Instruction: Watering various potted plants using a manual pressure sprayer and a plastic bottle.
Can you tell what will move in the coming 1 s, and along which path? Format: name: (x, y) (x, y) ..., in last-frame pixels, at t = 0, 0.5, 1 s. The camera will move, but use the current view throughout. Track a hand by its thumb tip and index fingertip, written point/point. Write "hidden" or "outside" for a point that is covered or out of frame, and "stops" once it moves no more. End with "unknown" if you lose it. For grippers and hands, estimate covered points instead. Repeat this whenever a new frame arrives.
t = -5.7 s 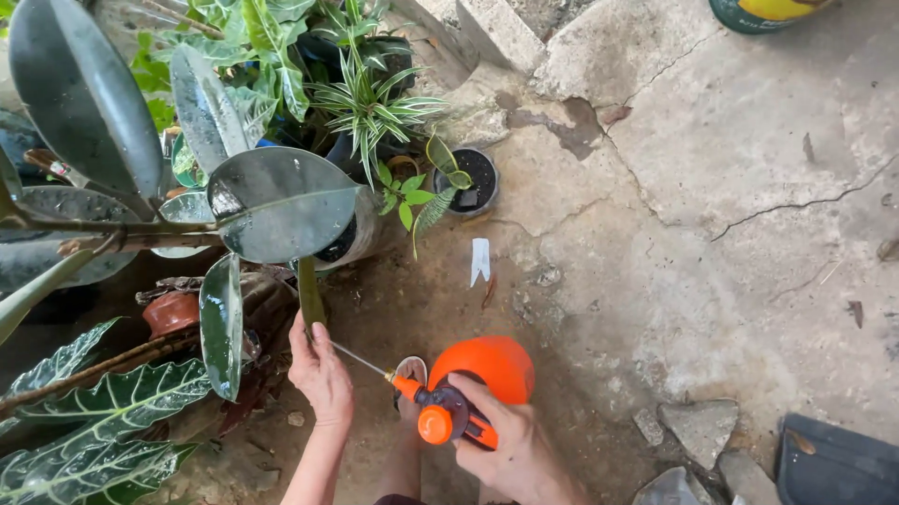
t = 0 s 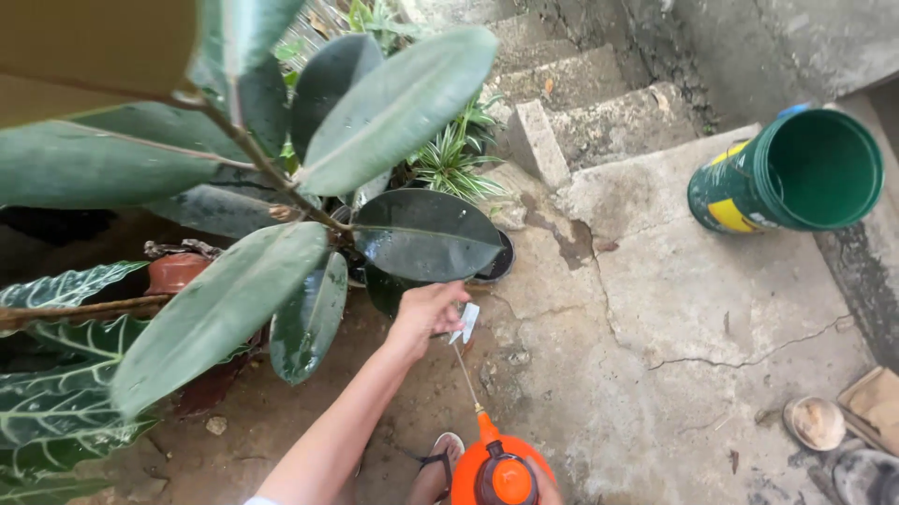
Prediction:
left hand: (459, 295)/(465, 301) (389, 255)/(391, 250) (414, 258)/(404, 253)

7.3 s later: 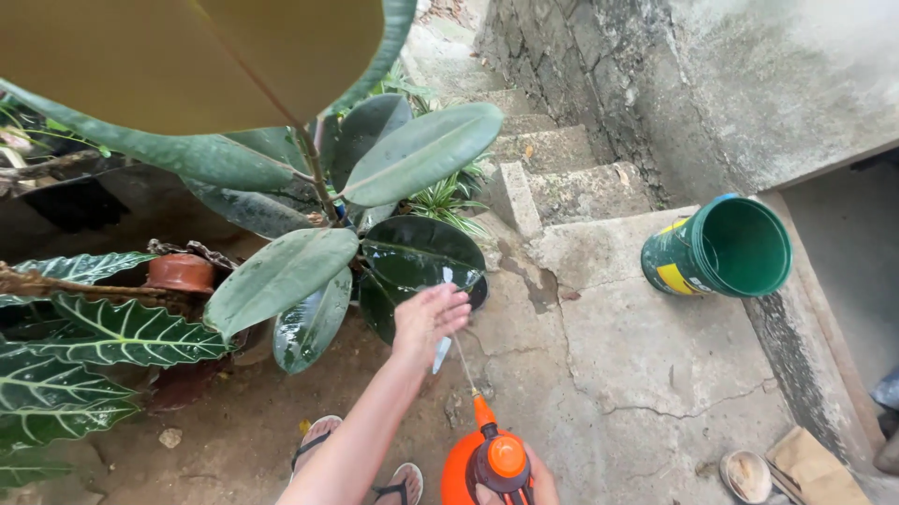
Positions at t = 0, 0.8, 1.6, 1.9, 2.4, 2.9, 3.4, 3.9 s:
orange pressure sprayer: (489, 469) (479, 427) (507, 457) (510, 468) (483, 460) (506, 468) outside outside
left hand: (450, 292)/(455, 286) (418, 238)/(407, 209) (495, 295)/(494, 278) (515, 286)/(514, 269) (423, 276)/(425, 281) (490, 369)/(489, 363) (529, 459)/(537, 444) (551, 472)/(565, 468)
right hand: outside/(520, 463) (473, 442)/(508, 406) (500, 468)/(535, 438) (504, 479)/(525, 449) (478, 471)/(492, 439) (499, 472)/(520, 440) (482, 488)/(511, 436) (488, 489)/(517, 440)

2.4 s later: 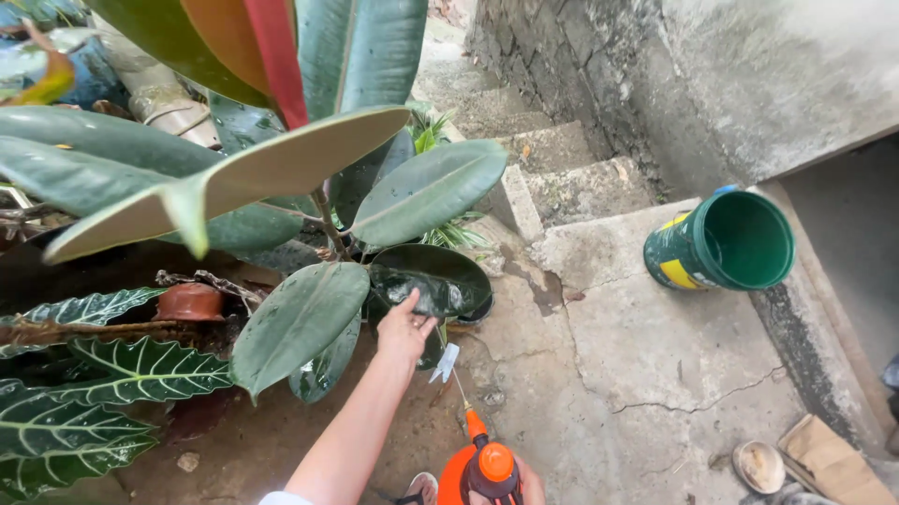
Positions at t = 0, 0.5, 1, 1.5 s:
orange pressure sprayer: (482, 473) (505, 481) outside outside
left hand: (413, 290)/(415, 294) (481, 390)/(481, 382) (518, 501)/(526, 482) outside
right hand: (477, 486)/(491, 450) (499, 486)/(518, 452) outside/(508, 452) outside/(513, 458)

